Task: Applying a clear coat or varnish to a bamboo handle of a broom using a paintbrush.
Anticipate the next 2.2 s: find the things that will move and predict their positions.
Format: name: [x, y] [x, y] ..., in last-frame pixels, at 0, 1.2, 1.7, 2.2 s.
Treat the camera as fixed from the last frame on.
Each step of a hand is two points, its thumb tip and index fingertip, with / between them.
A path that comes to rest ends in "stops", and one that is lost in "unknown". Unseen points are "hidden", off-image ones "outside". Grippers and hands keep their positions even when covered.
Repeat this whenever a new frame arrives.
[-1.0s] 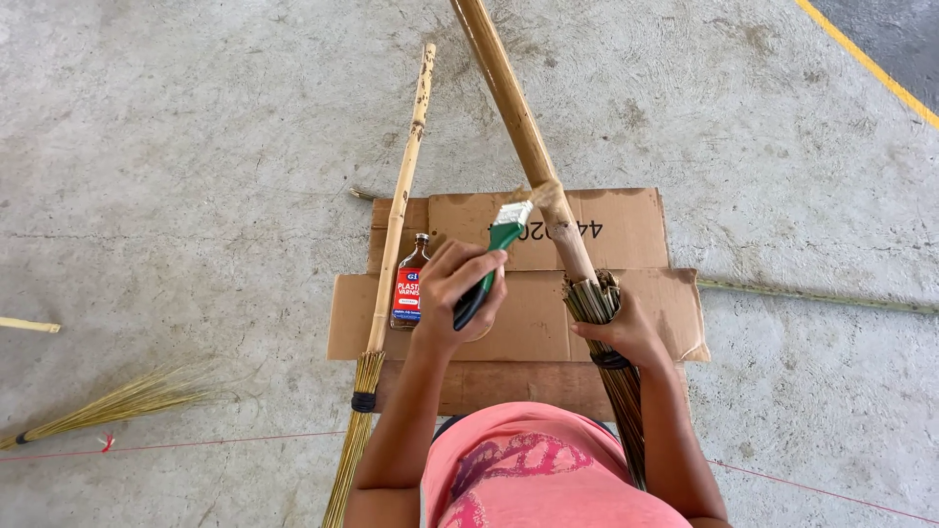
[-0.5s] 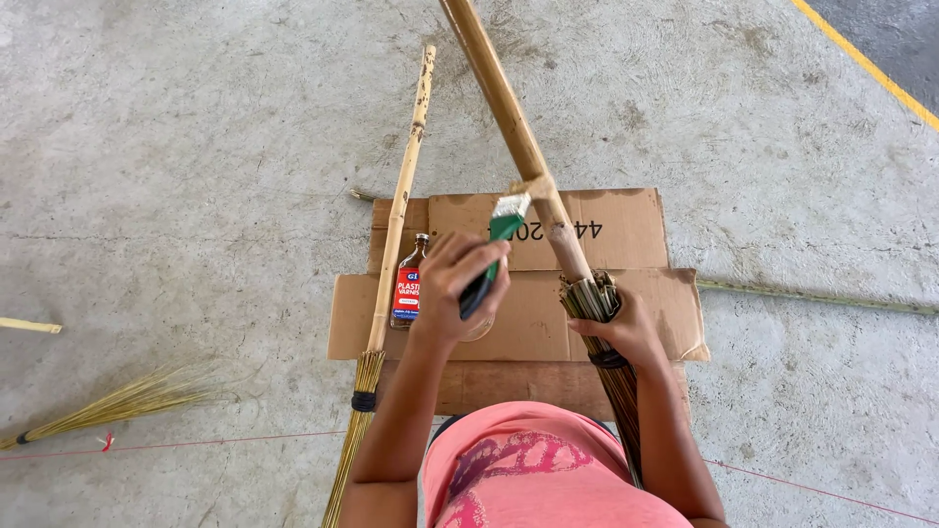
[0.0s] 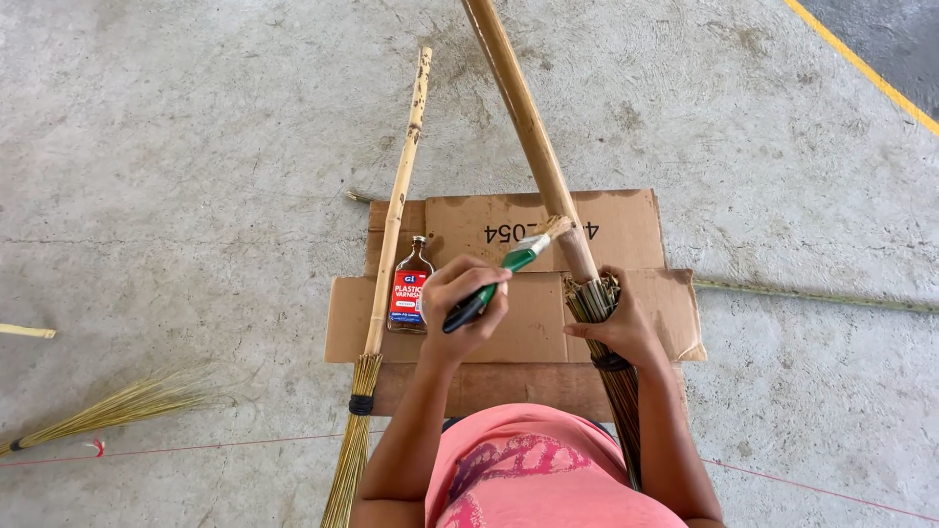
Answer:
green-handled paintbrush: [514, 264] [527, 269] [516, 263] [460, 294]
left hand: [504, 286]/[507, 274] [526, 297]/[528, 283] [524, 293]/[520, 280] [464, 295]/[457, 294]

